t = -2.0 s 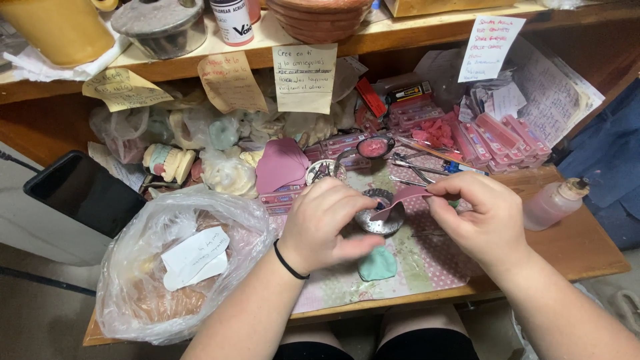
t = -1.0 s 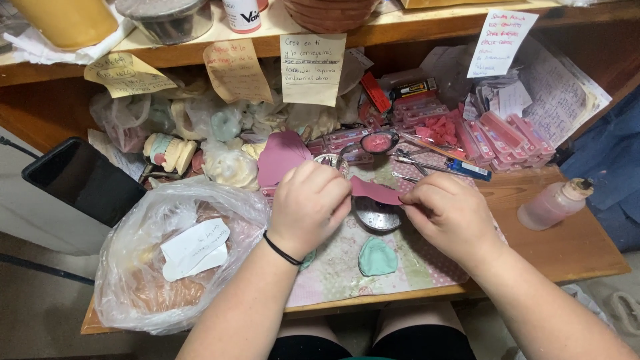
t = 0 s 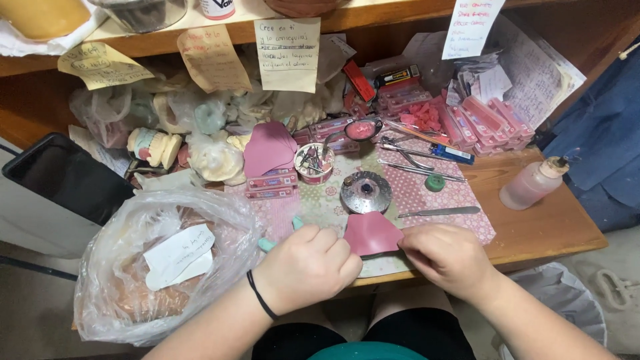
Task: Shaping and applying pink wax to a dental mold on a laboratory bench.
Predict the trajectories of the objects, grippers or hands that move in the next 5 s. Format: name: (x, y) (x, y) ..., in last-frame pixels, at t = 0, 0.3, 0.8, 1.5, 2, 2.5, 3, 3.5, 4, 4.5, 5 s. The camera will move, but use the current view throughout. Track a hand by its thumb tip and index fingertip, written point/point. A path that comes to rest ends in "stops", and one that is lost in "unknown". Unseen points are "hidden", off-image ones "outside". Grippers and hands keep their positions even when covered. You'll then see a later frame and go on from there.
pink wax sheet: (372, 234) (372, 236) (370, 235) (390, 251) (387, 276) (385, 281) (393, 261) (393, 262) (383, 258) (382, 268) (378, 242)
rounded mint-green dental mold: hidden hidden hidden (377, 243) (388, 253) (386, 258) (384, 263) (382, 269) (368, 249) (365, 238) (363, 229)
left hand: (351, 250)/(337, 269) (348, 254)/(343, 270) (364, 257)/(343, 211) (361, 261)/(375, 224) (374, 268)/(382, 248) (367, 265)/(370, 242) (372, 276)/(388, 269) (384, 288)/(377, 252) (355, 252)/(370, 235) (384, 264)/(392, 251) (371, 238)/(384, 231)
right hand: (404, 248)/(403, 245) (401, 255)/(401, 251) (391, 256)/(405, 223) (381, 259)/(380, 241) (379, 267)/(381, 256) (381, 268)/(380, 265) (415, 226)/(390, 247) (392, 284)/(388, 253) (405, 273)/(397, 256) (428, 273)/(424, 259) (500, 198)/(537, 179)

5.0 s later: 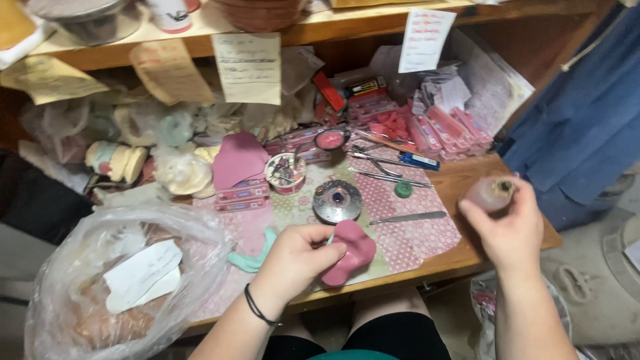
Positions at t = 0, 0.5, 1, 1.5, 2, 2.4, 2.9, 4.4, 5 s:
pink wax sheet: (349, 252) (350, 231) (350, 234) (340, 229) (349, 240) (349, 250) (354, 267) (356, 287) (351, 290)
rounded mint-green dental mold: (333, 240) (336, 225) (337, 226) (322, 219) (334, 229) (335, 237) (342, 247) (362, 298) (376, 306)
plastic alcohol torch bottle: (490, 196) (380, 252) (385, 248) (390, 266) (390, 245) (483, 201) (499, 192) stops
left hand: (342, 249)/(356, 240) (346, 232)/(351, 217) (339, 238)/(347, 219) (328, 229)/(330, 209) (340, 241)/(349, 225) (337, 247)/(345, 233) (336, 256)/(340, 242) (359, 303)/(365, 267) (366, 314)/(379, 292)
right hand: (464, 203)/(496, 184) (373, 273)/(382, 229) (380, 265)/(387, 227) (383, 283)/(389, 246) (384, 260)/(388, 226) (467, 211)/(485, 191) (481, 220)/(490, 211) (375, 312)/(369, 282) (382, 316)/(381, 291)

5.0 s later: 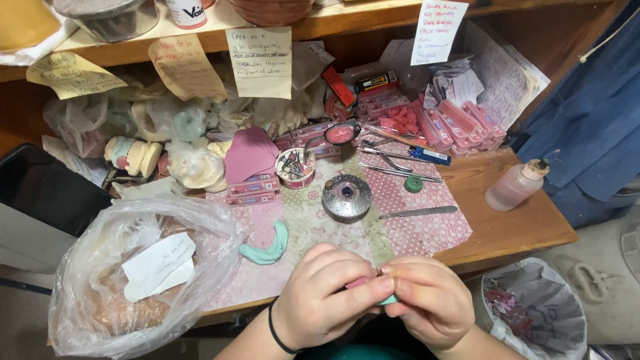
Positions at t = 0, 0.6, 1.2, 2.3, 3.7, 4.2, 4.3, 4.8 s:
pink wax sheet: (362, 282) (371, 282) (368, 278) (385, 291) (358, 236) (348, 223) (349, 227) (352, 229)
rounded mint-green dental mold: (387, 298) (384, 293) (380, 288) (393, 301) hidden hidden hidden (339, 226)
plastic alcohol torch bottle: (516, 185) (516, 185) (516, 185) (516, 185) (488, 202) (401, 248) (399, 249) (396, 251)
left hand: (377, 306)/(391, 284) (380, 287)/(393, 286) (375, 309)/(363, 250) (388, 319)/(384, 280) (358, 254)/(340, 239) (359, 250)/(327, 227) (362, 251)/(330, 230) (366, 252)/(336, 230)
right hand: (393, 309)/(392, 284) (402, 283)/(384, 275) (389, 301)/(375, 264) (402, 317)/(395, 284) (466, 215)/(500, 194) (391, 268)/(405, 228) (388, 270)/(403, 228) (384, 272)/(397, 229)

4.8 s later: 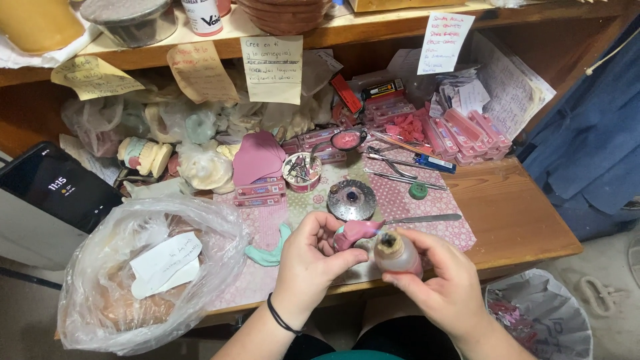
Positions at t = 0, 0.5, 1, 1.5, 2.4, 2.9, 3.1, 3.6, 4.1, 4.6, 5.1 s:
pink wax sheet: (354, 233) (353, 226) (355, 246) (364, 306) (367, 299) (383, 296) (365, 291) (360, 285) (375, 278) (373, 287) (362, 255)
rounded mint-green dental mold: (341, 230) hidden hidden hidden (374, 301) (373, 302) (376, 298) (373, 294) (371, 279) (369, 268) (371, 246)
plastic alcohol torch bottle: (396, 255) (413, 256) (520, 195) (516, 193) stops
left hand: (367, 256)/(338, 234) (356, 250)/(332, 228) (352, 251)/(349, 226) (372, 293)/(376, 238) (379, 322)/(383, 280) (373, 320)/(379, 289) (373, 320)/(360, 279) (370, 304)/(357, 265) (373, 313)/(357, 263) (377, 295)/(384, 230) (362, 259)/(362, 248)
right hand: (385, 277)/(398, 235) (401, 273)/(413, 239) (508, 203)/(532, 186) (384, 312)/(386, 283) (385, 311)/(382, 284) (381, 310)/(384, 282) (380, 310)/(380, 266) (378, 307)/(372, 275) (383, 299)/(379, 261) (400, 285)/(406, 242) (498, 203)/(528, 188)

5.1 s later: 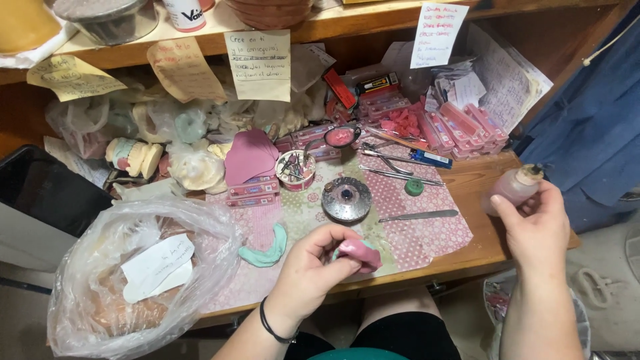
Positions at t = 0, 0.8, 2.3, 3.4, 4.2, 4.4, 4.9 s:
pink wax sheet: (359, 255) (344, 236) (361, 275) (355, 279) (349, 268) (354, 258) (363, 259)
rounded mint-green dental mold: (368, 246) (338, 224) (364, 257) (369, 265) (360, 257) (358, 255) (353, 250)
plastic alcohol torch bottle: (513, 189) (398, 254) (508, 189) stops
left hand: (358, 259)/(359, 248) (349, 244)/(325, 207) (371, 270)/(348, 238) (364, 274)/(356, 245) (359, 275)/(354, 260) (354, 271)/(349, 247) (353, 268)/(358, 246)
right hand: (497, 198)/(526, 182) (391, 274)/(401, 233) (393, 266)/(382, 268) (377, 315)/(370, 292) (370, 261)/(363, 253) (381, 253)/(370, 245) (398, 249)/(392, 233)

